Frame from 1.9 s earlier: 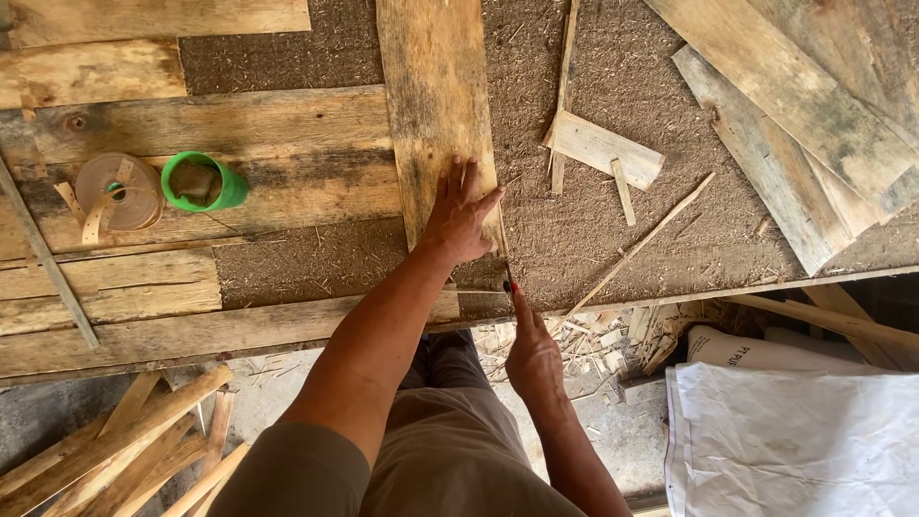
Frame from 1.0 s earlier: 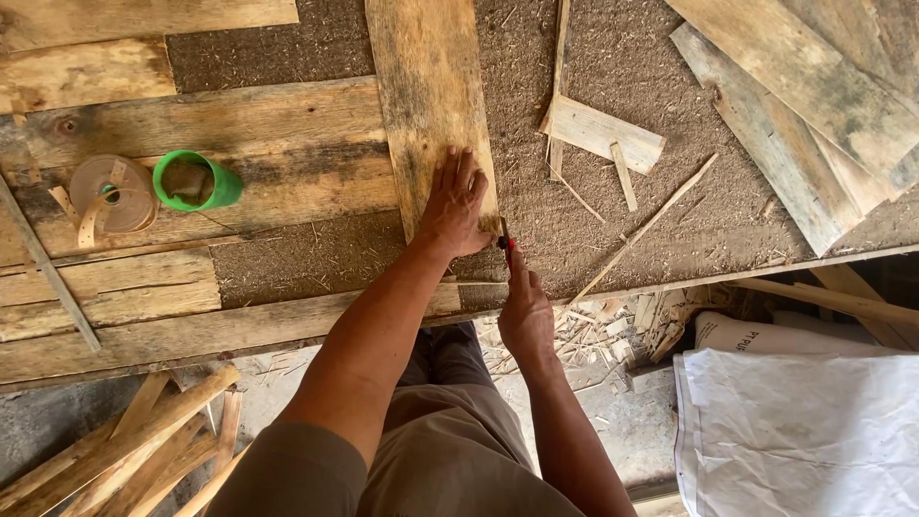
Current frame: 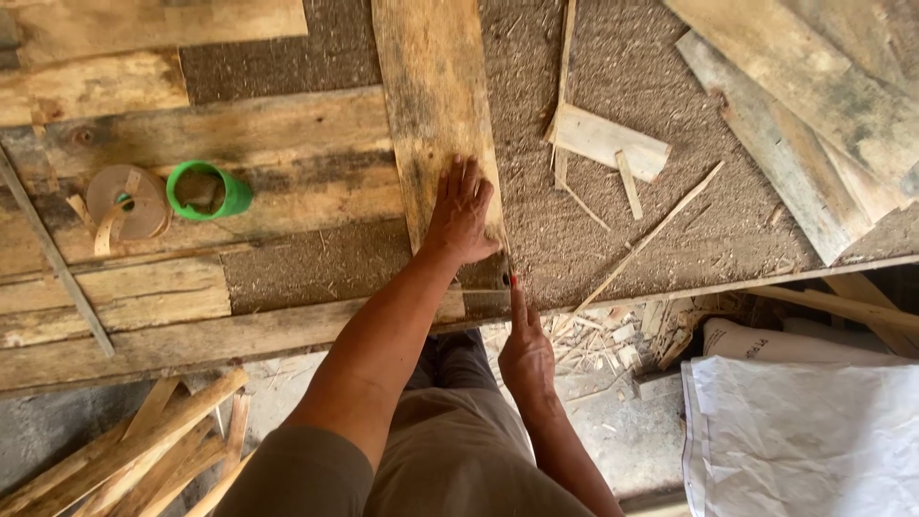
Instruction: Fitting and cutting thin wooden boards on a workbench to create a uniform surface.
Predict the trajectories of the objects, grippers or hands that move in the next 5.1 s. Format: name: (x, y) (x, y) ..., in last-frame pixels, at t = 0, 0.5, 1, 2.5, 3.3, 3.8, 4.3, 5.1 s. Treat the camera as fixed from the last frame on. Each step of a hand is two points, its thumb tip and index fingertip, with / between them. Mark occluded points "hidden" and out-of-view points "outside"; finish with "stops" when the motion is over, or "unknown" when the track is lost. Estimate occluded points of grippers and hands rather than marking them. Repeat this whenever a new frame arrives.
wide thin wooden board: (437, 108) (436, 112) (435, 111) (443, 141) (440, 129) stops
red utility knife: (513, 280) (518, 270) (511, 236) (548, 223) (528, 190) (508, 198) stops
left hand: (497, 247)/(486, 175) (496, 249)/(482, 178) (497, 251)/(482, 176) (458, 242)/(461, 196) (454, 239)/(455, 191) (457, 235)/(457, 189) (460, 230)/(456, 186) (458, 224)/(453, 183)
right hand: (526, 339)/(523, 286) (533, 316)/(531, 277) (526, 290)/(521, 240) (541, 248)/(540, 237) (525, 214)/(520, 201) (512, 226)/(510, 213) (511, 233)/(509, 218) (511, 225)/(507, 217)

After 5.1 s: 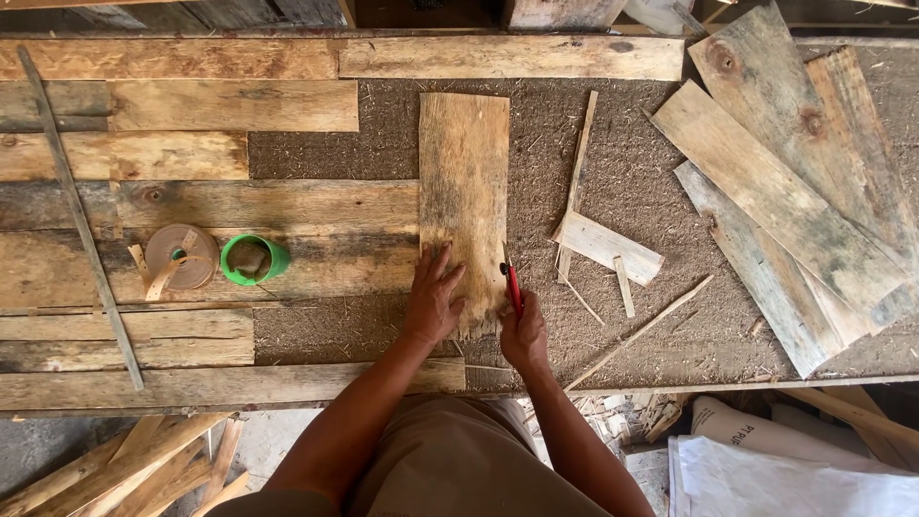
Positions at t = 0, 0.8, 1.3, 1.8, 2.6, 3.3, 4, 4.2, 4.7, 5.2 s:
wide thin wooden board: (462, 211) (462, 210) (464, 212) (465, 210) (465, 211) (466, 212) (465, 212) (464, 208) (470, 224) (472, 234)
red utility knife: (513, 283) (560, 208) (516, 132) (515, 120) (517, 120) (513, 118) (514, 179) (536, 215) (535, 274) (559, 269)
left hand: (468, 298)/(467, 262) (467, 203)/(491, 186) (471, 205)/(494, 171) (474, 198)/(495, 166) (475, 199)/(497, 168) (478, 201)/(492, 169) (471, 204)/(496, 170) (474, 194)/(496, 163) (445, 253)/(420, 236) (439, 266)/(433, 261)
right hand: (516, 305)/(514, 296) (555, 230)/(557, 207) (520, 182)/(524, 128) (512, 181)/(522, 119) (508, 178)/(522, 117) (501, 173)/(519, 117) (525, 220)/(517, 176) (536, 260)/(536, 218) (519, 292)/(521, 277) (521, 297)/(529, 284)

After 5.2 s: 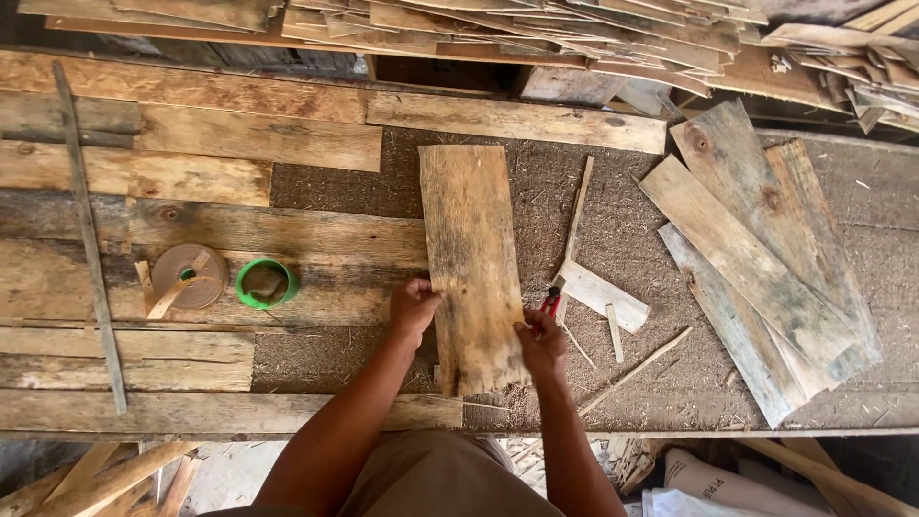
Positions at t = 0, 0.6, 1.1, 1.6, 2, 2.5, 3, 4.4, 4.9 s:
wide thin wooden board: (472, 266) (466, 253) (464, 242) (466, 237) (467, 236) (460, 217) (463, 209) (510, 144) (507, 142)
red utility knife: (551, 302) (563, 217) (551, 193) (556, 179) (560, 177) (572, 167) (542, 234) (638, 174) (636, 165)
left hand: (440, 294)/(434, 289) (406, 258)/(405, 263) (410, 253)/(405, 260) (409, 251)/(407, 254) (409, 251)/(409, 258) (402, 235)/(405, 241) (406, 219)/(412, 217) (406, 204)/(405, 195) (438, 211)/(416, 181)
right hand: (516, 327)/(523, 315) (548, 256)/(547, 248) (542, 230)/(540, 222) (547, 218)/(546, 211) (551, 219)/(549, 211) (560, 213)/(559, 209) (535, 246)/(530, 249) (614, 183)/(617, 184) (612, 175)/(617, 176)

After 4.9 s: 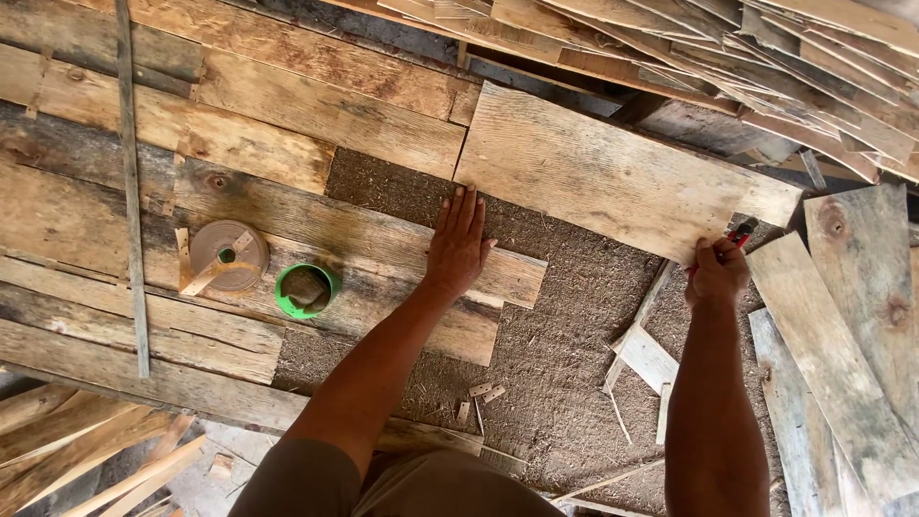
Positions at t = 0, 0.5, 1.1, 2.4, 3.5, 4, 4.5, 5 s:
wide thin wooden board: (596, 172) (593, 171) (588, 172) (578, 171) stops
red utility knife: (740, 237) (738, 240) (744, 245) (497, 143) (496, 141) (496, 139) (490, 139) (500, 143)
left hand: (495, 234)/(479, 194) (495, 234)/(477, 194) (495, 238)/(474, 199) (498, 239)/(477, 193) (498, 240)/(477, 193) (498, 239)/(477, 192) (498, 239)/(477, 191) (493, 217)/(481, 214)
right hand: (706, 238)/(711, 242) (693, 239)/(701, 239) (689, 240)/(711, 238) (516, 151)/(516, 148) (545, 156)/(519, 139) (551, 160)/(517, 135) (533, 158)/(514, 141) (540, 161)/(522, 147)

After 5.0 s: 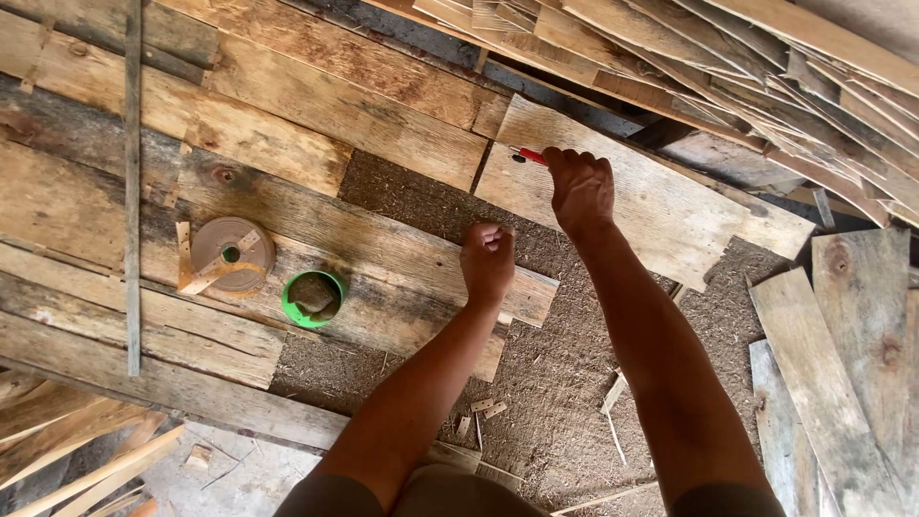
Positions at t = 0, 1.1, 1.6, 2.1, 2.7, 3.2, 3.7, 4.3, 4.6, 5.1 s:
wide thin wooden board: (610, 191) (604, 324) (579, 343) (587, 319) (587, 315) (588, 313) stops
red utility knife: (530, 155) (663, 217) (636, 256) (638, 228) (634, 221) (635, 223) (636, 223) (628, 235) (627, 242) (621, 249)
left hand: (519, 230)/(505, 225) (563, 235)/(569, 240) (567, 263)/(565, 260) (555, 360)/(564, 327) (525, 408)/(548, 350) stops
right hand: (569, 177)/(553, 161) (675, 249)/(671, 220) (642, 282)/(645, 253) (633, 275)/(647, 235) (626, 268)/(642, 226) (630, 267)/(643, 227) (629, 271)/(644, 229) (621, 286)/(636, 241) (617, 295)/(634, 248) (614, 300)/(628, 255)

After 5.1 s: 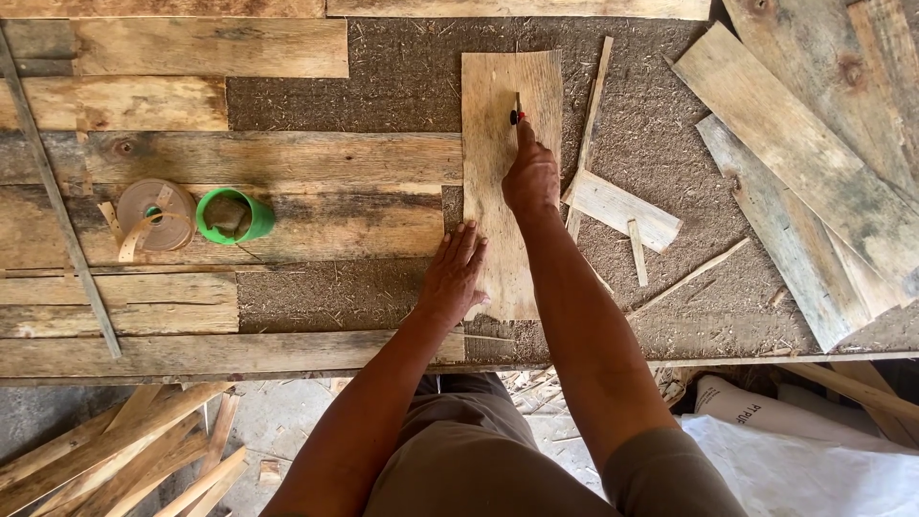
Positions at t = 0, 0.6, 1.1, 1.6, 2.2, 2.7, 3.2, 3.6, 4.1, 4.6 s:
red utility knife: (518, 118) (521, 132) (521, 148) (519, 153) (521, 168) (522, 187) (523, 195) (524, 199) (525, 204) (524, 219)
right hand: (533, 170)/(529, 122) (533, 186)/(531, 136) (534, 199)/(530, 151) (534, 207)/(532, 155) (536, 219)/(531, 171) (536, 240)/(534, 190) (538, 253)/(533, 200) (539, 258)/(534, 204) (540, 260)/(534, 209) (537, 275)/(534, 223)

